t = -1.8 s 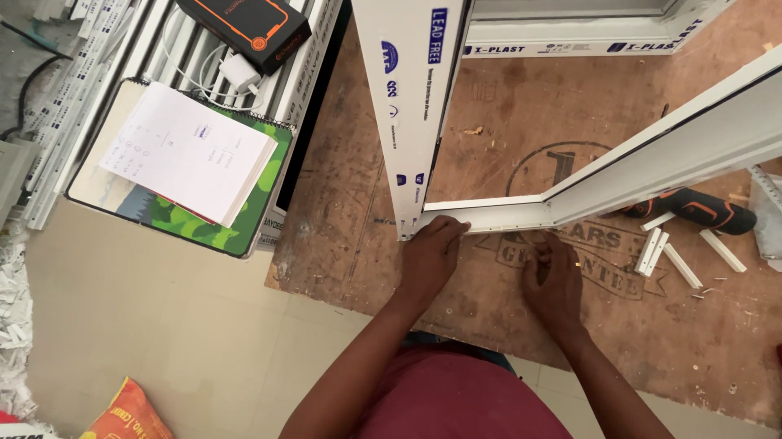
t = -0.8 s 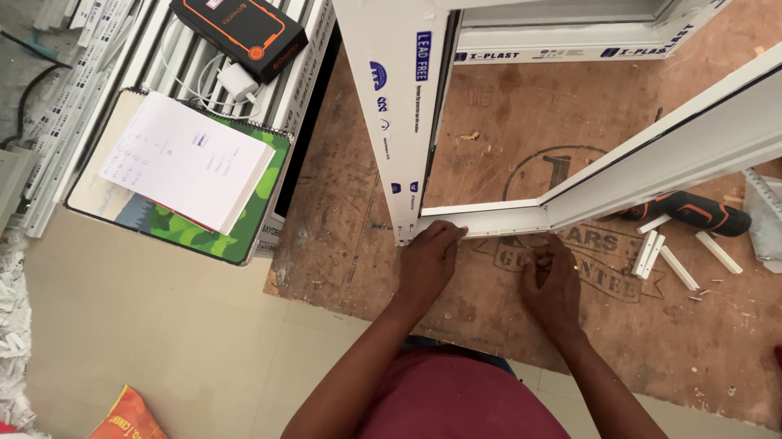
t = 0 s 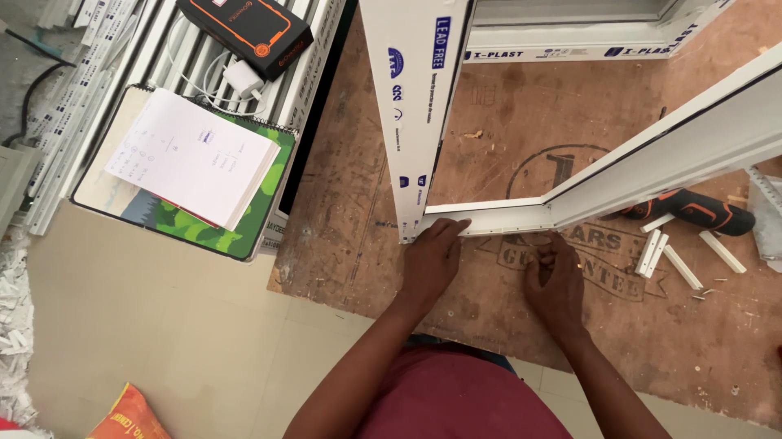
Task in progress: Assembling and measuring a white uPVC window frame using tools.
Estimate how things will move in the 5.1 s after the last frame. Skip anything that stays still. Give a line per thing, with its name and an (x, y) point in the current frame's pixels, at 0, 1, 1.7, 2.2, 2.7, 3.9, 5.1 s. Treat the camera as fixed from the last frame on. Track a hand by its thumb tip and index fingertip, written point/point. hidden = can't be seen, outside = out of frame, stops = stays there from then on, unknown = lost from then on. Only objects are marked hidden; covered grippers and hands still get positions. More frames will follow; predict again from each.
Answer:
narrow white plastic strip with holes: (506, 229) (517, 228) stops
left hand: (459, 240)/(466, 223) (507, 237)/(512, 221) (506, 233)/(512, 229) (509, 235)/(514, 231) (512, 239)/(517, 231) (511, 233)/(515, 228) (509, 231)/(512, 228)

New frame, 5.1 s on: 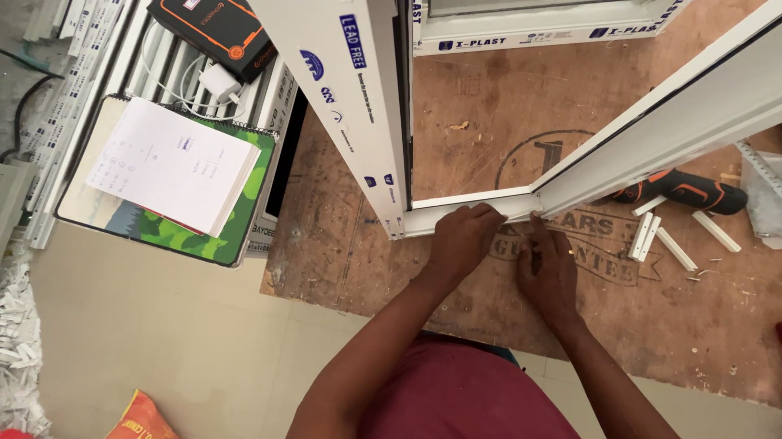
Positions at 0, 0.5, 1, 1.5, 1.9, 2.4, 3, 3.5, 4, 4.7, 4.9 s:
narrow white plastic strip with holes: (510, 219) (507, 220) (507, 221) (508, 221) (504, 222) (496, 223) (494, 222) (494, 222) (492, 221) (485, 225) (480, 227)
left hand: (498, 223)/(501, 220) (497, 225)/(500, 221) (496, 224)/(500, 223) (496, 225)/(500, 222) (495, 231)/(505, 205) (468, 223)/(475, 212) (462, 234)/(473, 221) (464, 231)/(473, 218) (470, 231)/(476, 215) (450, 246)/(450, 208) (449, 244)/(443, 210)
right hand: (525, 247)/(536, 213) (525, 248)/(532, 213) (526, 248)/(532, 216) (526, 250)/(534, 218) (528, 251)/(534, 218) (529, 251)/(535, 218) (529, 251)/(535, 217) (529, 251)/(535, 217) (527, 249)/(534, 216) (509, 240)/(518, 202) (502, 240)/(506, 201)

